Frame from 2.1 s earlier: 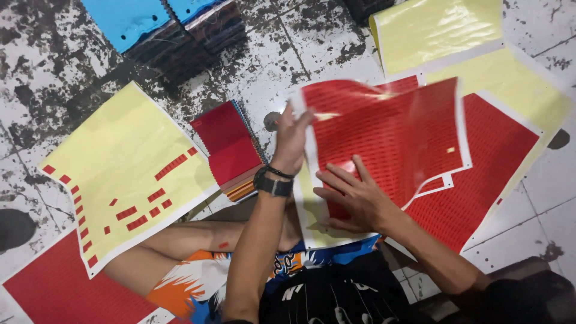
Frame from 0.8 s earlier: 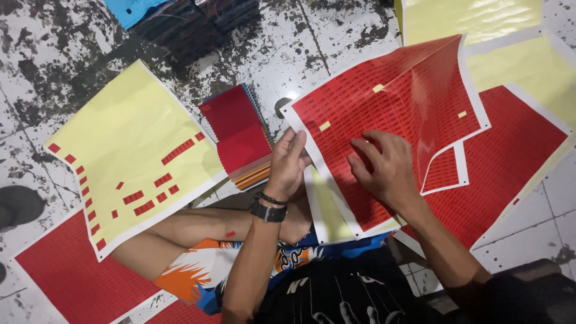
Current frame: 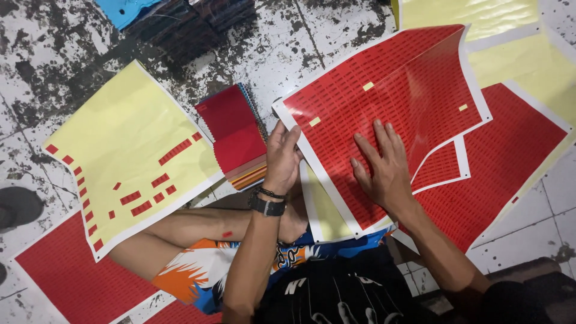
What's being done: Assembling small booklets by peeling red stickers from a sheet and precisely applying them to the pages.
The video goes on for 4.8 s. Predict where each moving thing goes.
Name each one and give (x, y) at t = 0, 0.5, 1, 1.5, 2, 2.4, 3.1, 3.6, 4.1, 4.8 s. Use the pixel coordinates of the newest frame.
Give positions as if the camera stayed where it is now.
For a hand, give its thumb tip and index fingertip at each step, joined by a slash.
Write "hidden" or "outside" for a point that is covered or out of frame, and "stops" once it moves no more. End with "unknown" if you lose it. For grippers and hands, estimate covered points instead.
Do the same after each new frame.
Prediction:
red sticker sheet: (382, 123) (381, 124) (379, 121) (379, 122) (382, 122) (382, 125) (393, 125) stops
left hand: (297, 127)/(295, 113) (293, 122)/(292, 108) (297, 120)/(299, 108) (298, 119)/(299, 106) (298, 120)/(307, 110) (298, 123)/(311, 114) (309, 130)/(326, 128) (320, 128)/(299, 109) (311, 109)/(305, 110) (317, 114)/(288, 84)
right hand: (353, 158)/(355, 134) (350, 159)/(353, 134) (342, 168)/(341, 142) (340, 168)/(341, 142) (328, 136)/(335, 116) (326, 127)/(339, 111) (338, 126)/(348, 119) (339, 128)/(347, 121) (341, 123)/(349, 105) (344, 113)/(347, 109)

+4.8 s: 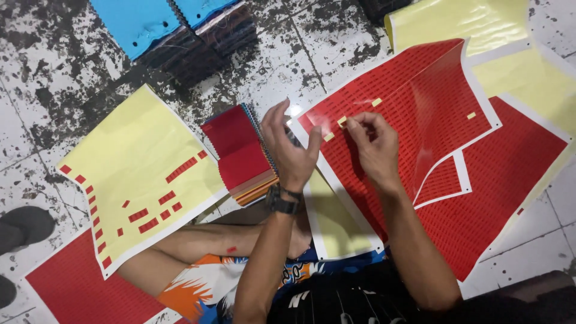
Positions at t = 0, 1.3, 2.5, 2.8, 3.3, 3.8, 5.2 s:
red sticker sheet: (396, 135) (424, 127) (410, 122) (409, 118) (410, 114) (409, 114) (409, 109)
small red sticker: hidden (361, 75) (349, 82) (349, 85) (340, 88) (330, 91) (295, 60)
left hand: (319, 126)/(291, 99) (349, 129)/(365, 67) (332, 134)/(346, 82) (337, 137)/(345, 86) (336, 132)/(329, 86) (341, 127)/(321, 80) (325, 121)/(324, 79)
right hand: (345, 125)/(348, 121) (355, 126)/(369, 111) (342, 135)/(355, 127) (343, 135)/(353, 130) (348, 141)/(355, 129) (346, 145)/(346, 124) (341, 131)/(347, 128)

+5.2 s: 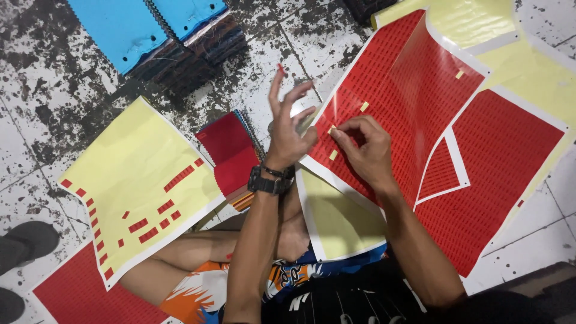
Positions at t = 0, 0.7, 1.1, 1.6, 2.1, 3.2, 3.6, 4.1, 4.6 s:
small red sticker: (281, 68) hidden hidden (269, 80) hidden hidden (274, 87) hidden hidden
left hand: (315, 126)/(311, 85) (309, 116)/(291, 77) (327, 121)/(294, 80) (282, 96)/(268, 79) (304, 113)/(291, 90) (326, 125)/(303, 86) (280, 99)/(271, 87) (209, 132)/(223, 120) (167, 165)/(199, 158)
right hand: (333, 135)/(339, 131) (329, 133)/(337, 119) (325, 133)/(334, 126) (321, 141)/(328, 136) (335, 127)/(342, 117) (325, 135)/(336, 128) (319, 138)/(330, 135) (254, 166)/(263, 148) (214, 161)/(213, 160)

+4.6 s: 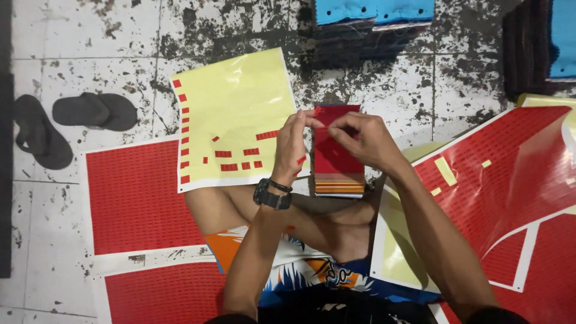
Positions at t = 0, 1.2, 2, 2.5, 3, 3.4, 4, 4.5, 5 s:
left hand: (302, 112)/(322, 122) (312, 119)/(314, 111) (314, 118)/(316, 111) (323, 129)/(319, 115) (321, 130)/(320, 128) (320, 130)/(319, 123) (320, 131)/(321, 128) (320, 131)/(320, 118) (321, 131)/(323, 126)
right hand: (335, 132)/(333, 130) (340, 115)/(335, 104) (342, 126)/(331, 110) (341, 118)/(334, 96) (342, 117)/(335, 94) (346, 116)/(335, 103) (338, 106)/(336, 89) (337, 117)/(328, 94) (339, 116)/(331, 93)

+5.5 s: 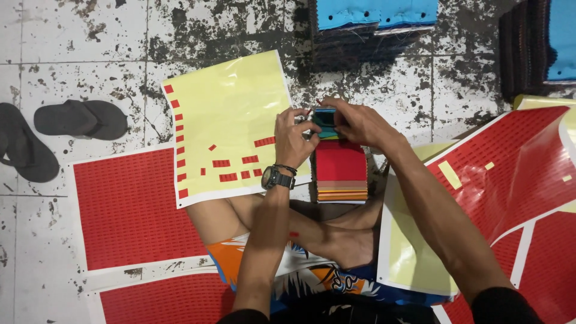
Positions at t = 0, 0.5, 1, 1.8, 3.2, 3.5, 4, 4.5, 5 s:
left hand: (317, 136)/(318, 133) (316, 134)/(317, 130) (306, 127)/(309, 119) (321, 146)/(315, 141) (318, 131)/(318, 122) (318, 133)/(318, 122) (317, 133)/(317, 111) (309, 135)/(312, 108) (318, 128)/(313, 119)
right hand: (340, 129)/(327, 109) (341, 124)/(331, 97) (346, 136)/(328, 97) (353, 181)/(333, 151) (326, 121)/(330, 124) (336, 119)/(337, 115) (338, 124)/(337, 121) (325, 124)/(325, 121) (326, 120)/(327, 121)

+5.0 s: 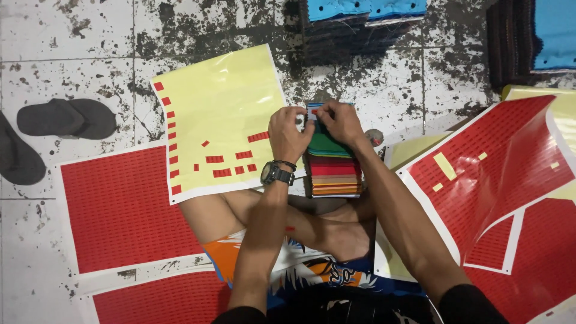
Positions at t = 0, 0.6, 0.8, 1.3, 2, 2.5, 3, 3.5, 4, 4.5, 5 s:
small red sticker: hidden hidden hidden hidden hidden hidden hidden (301, 114) (312, 121) (315, 116) hidden
left hand: (310, 123)/(305, 114) (308, 126)/(312, 116) (309, 127)/(308, 106) (298, 122)/(294, 92) (311, 125)/(307, 119) (310, 124)/(314, 117) (295, 117)/(292, 101) (294, 115)/(290, 101) (299, 117)/(297, 101) (311, 128)/(306, 122) (309, 129)/(312, 121)
right hand: (319, 115)/(319, 115) (326, 115)/(329, 112) (325, 110)/(330, 113) (320, 126)/(319, 120) (319, 118)/(318, 119) (328, 116)/(328, 106) (329, 113)/(330, 106) (328, 125)/(330, 122) (320, 126)/(321, 124) (320, 120)/(320, 120) (327, 118)/(329, 109)

